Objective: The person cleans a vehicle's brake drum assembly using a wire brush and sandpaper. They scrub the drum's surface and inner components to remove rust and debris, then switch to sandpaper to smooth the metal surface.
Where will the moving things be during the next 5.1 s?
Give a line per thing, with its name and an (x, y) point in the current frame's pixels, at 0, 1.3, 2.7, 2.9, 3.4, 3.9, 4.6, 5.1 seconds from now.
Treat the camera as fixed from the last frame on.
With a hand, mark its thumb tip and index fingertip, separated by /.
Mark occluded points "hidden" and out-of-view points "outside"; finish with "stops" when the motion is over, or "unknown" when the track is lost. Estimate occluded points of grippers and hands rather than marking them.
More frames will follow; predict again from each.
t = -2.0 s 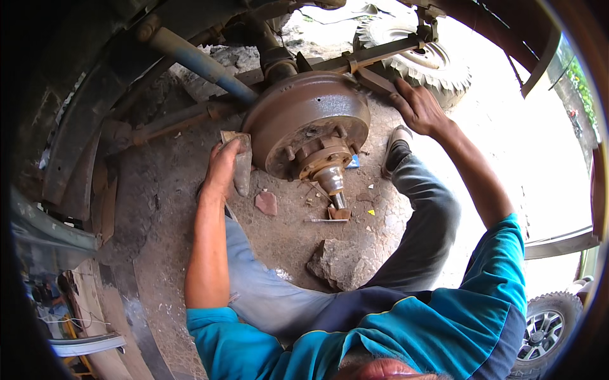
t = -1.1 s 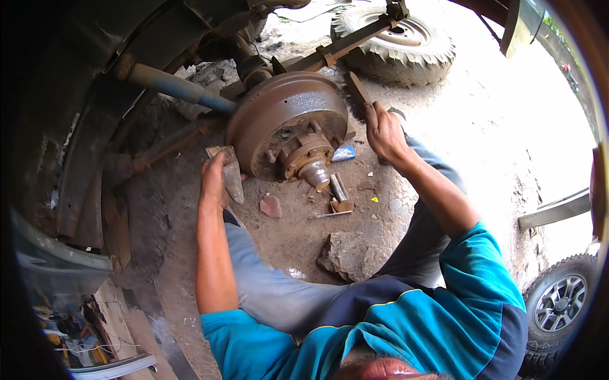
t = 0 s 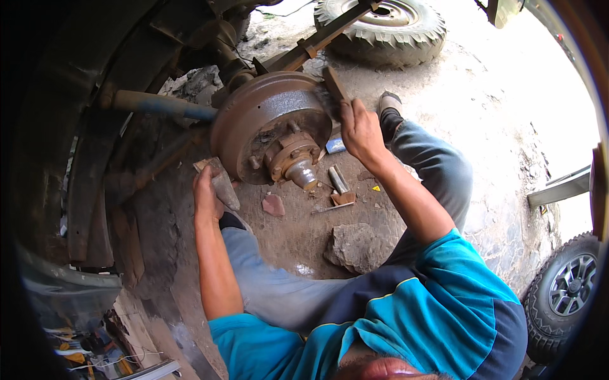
wooden-handled wire brush: (340, 93) (343, 118) (304, 94) (348, 120) (340, 117) (335, 115) (333, 122) (340, 140)
flat metal scraper: (221, 183) (213, 187) stops
left hand: (211, 167)/(219, 163) (202, 172)/(209, 160) (203, 179)/(210, 169) (202, 172)/(210, 166) (202, 176)/(209, 164) (197, 177)/(204, 166) (198, 178)/(205, 165) (200, 171)/(207, 158)
right hand: (341, 108)/(351, 117) (347, 122)/(349, 130) (314, 99)/(321, 101) (350, 122)/(352, 127) (346, 124)/(341, 133) (343, 120)/(338, 125) (336, 130)/(337, 134) (345, 146)/(342, 148)

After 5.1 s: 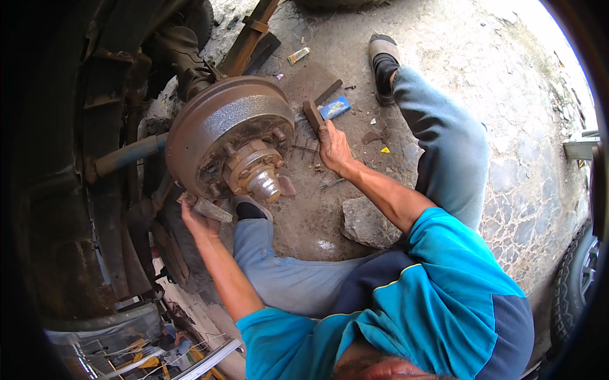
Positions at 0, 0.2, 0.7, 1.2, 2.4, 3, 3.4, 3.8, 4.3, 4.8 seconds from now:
wooden-handled wire brush: (316, 120) (291, 102) (312, 117) (302, 104) (309, 89) (290, 38) (184, 94) (175, 149) (175, 157) (181, 149)
flat metal scraper: (208, 208) (209, 212) (207, 210) (205, 212) (211, 204) (225, 193) (223, 207) (227, 202) (226, 208) (228, 208)
left hand: (190, 196)/(194, 180) (190, 201)/(195, 184) (190, 200)/(192, 185) (185, 200)/(189, 185) (192, 195)/(197, 181) (208, 187)/(215, 179) (204, 200)/(215, 191) (210, 195)/(217, 185) (209, 202)/(216, 193) (211, 202)/(218, 193)
right hand: (320, 126)/(322, 126) (300, 111)/(302, 110) (314, 121)/(321, 129) (313, 110)/(306, 121) (315, 98)/(317, 103) (300, 41)/(311, 42) (172, 94)/(190, 72) (171, 139)/(182, 114) (171, 155)/(171, 129) (178, 142)/(176, 116)

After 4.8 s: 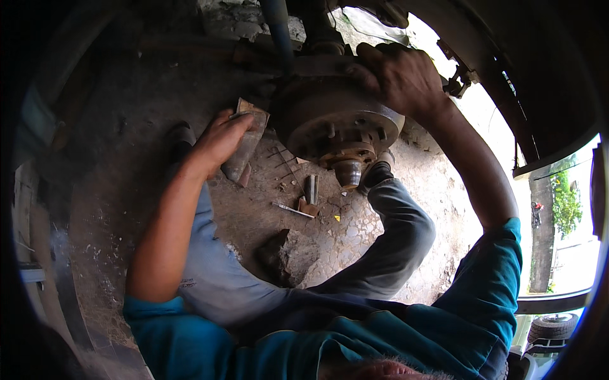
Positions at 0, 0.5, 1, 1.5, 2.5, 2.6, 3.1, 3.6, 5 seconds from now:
wooden-handled wire brush: (330, 66) (325, 72) (332, 67) (313, 71) (381, 70) (401, 71) (411, 78) (409, 141) (410, 158)
flat metal scraper: (245, 141) (248, 140) (253, 139) (243, 142) (234, 106) (240, 100) (305, 66) (270, 136) (294, 203)
left hand: (249, 117)/(249, 117) (252, 116)/(255, 117) (259, 115)/(260, 114) (247, 117)/(249, 120) (234, 83)/(235, 79) (244, 73)/(246, 75) (311, 28)/(316, 32) (266, 112)/(264, 112) (290, 199)/(286, 196)
right hand: (358, 72)/(372, 62) (353, 77)/(366, 65) (363, 76)/(377, 64) (345, 77)/(355, 60) (403, 89)/(409, 78) (419, 88)/(413, 75) (416, 89)/(404, 84) (422, 94)/(407, 88) (422, 158)/(409, 139)

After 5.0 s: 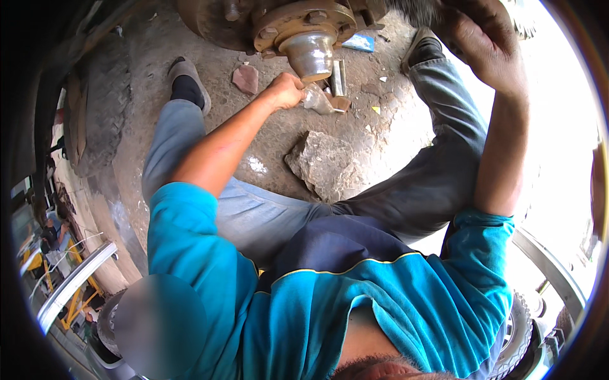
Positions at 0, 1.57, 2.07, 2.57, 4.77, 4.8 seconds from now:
wooden-handled wire brush: (428, 13) (256, 125) (202, 43) (152, 49) outside outside
left hand: (308, 95)/(304, 92) (178, 146)/(199, 122) (162, 41)/(196, 23) (133, 31)/(157, 23) (205, 9)/outside (216, 3)/outside
right hand: (453, 14)/outside (343, 121)/(330, 123) (281, 59)/(260, 65) outside outside outside

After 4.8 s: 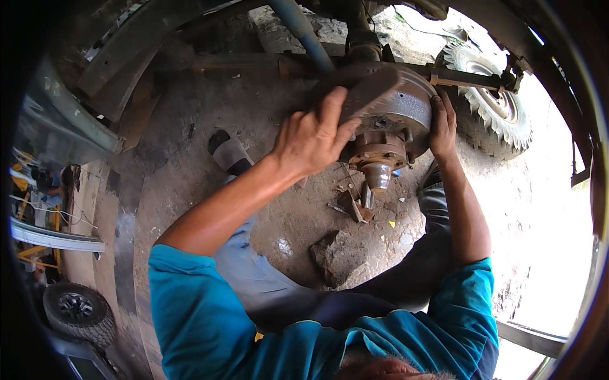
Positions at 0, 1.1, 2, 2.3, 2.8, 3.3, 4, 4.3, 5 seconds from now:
wooden-handled wire brush: (357, 99) (312, 121) (348, 110) (396, 94) (402, 94) (400, 97) (293, 130) (368, 87) (299, 130)
left hand: (341, 123)/(325, 93) (311, 137)/(303, 106) (335, 133)/(343, 94) (357, 117)/(379, 79) (367, 125)/(383, 84) (375, 131)/(374, 84) (307, 148)/(282, 123) (364, 135)/(339, 96) (317, 145)/(289, 120)

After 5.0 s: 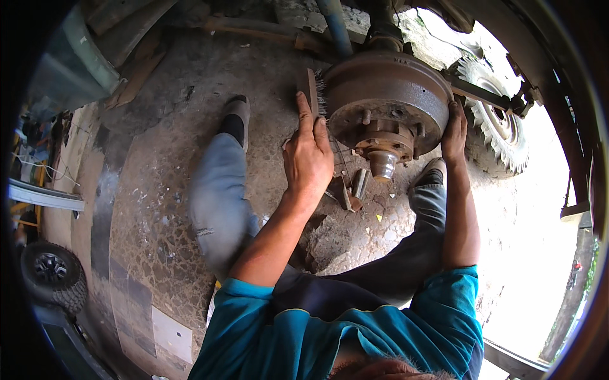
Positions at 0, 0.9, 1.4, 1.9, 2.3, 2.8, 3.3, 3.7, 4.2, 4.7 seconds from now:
wooden-handled wire brush: (313, 104) (317, 96) (337, 82) (376, 80) (339, 76) (325, 77) (316, 88) (423, 102) (342, 101) (340, 99)
left hand: (328, 123)/(304, 93) (331, 118)/(312, 84) (353, 125)/(343, 82) (385, 126)/(384, 81) (350, 116)/(338, 76) (341, 112)/(322, 77) (329, 116)/(311, 86) (409, 153)/(412, 111) (346, 128)/(323, 92) (348, 129)/(320, 93)
right hand: (452, 109)/(446, 98) (450, 103)/(441, 95) (450, 104)/(443, 96) (451, 103)/(440, 96) (452, 105)/(447, 97) (456, 125)/(459, 108) (446, 131)/(461, 114) (445, 112)/(443, 99) (446, 103)/(439, 97) (446, 103)/(439, 95)

